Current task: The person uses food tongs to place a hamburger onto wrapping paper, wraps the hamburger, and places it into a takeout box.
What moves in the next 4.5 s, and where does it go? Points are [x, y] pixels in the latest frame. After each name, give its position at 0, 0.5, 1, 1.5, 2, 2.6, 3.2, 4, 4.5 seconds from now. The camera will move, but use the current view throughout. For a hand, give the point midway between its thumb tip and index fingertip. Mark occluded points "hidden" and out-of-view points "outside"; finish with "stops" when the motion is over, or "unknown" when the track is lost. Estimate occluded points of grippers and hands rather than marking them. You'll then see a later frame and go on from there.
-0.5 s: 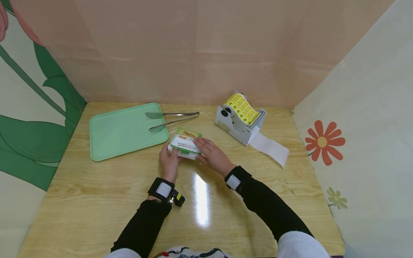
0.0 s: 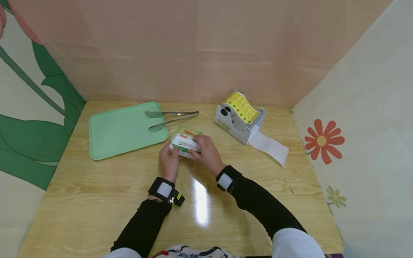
right hand: [202, 145] [198, 144] [198, 144] [199, 145] [198, 144] [197, 144] [208, 141] [211, 143] [212, 148]

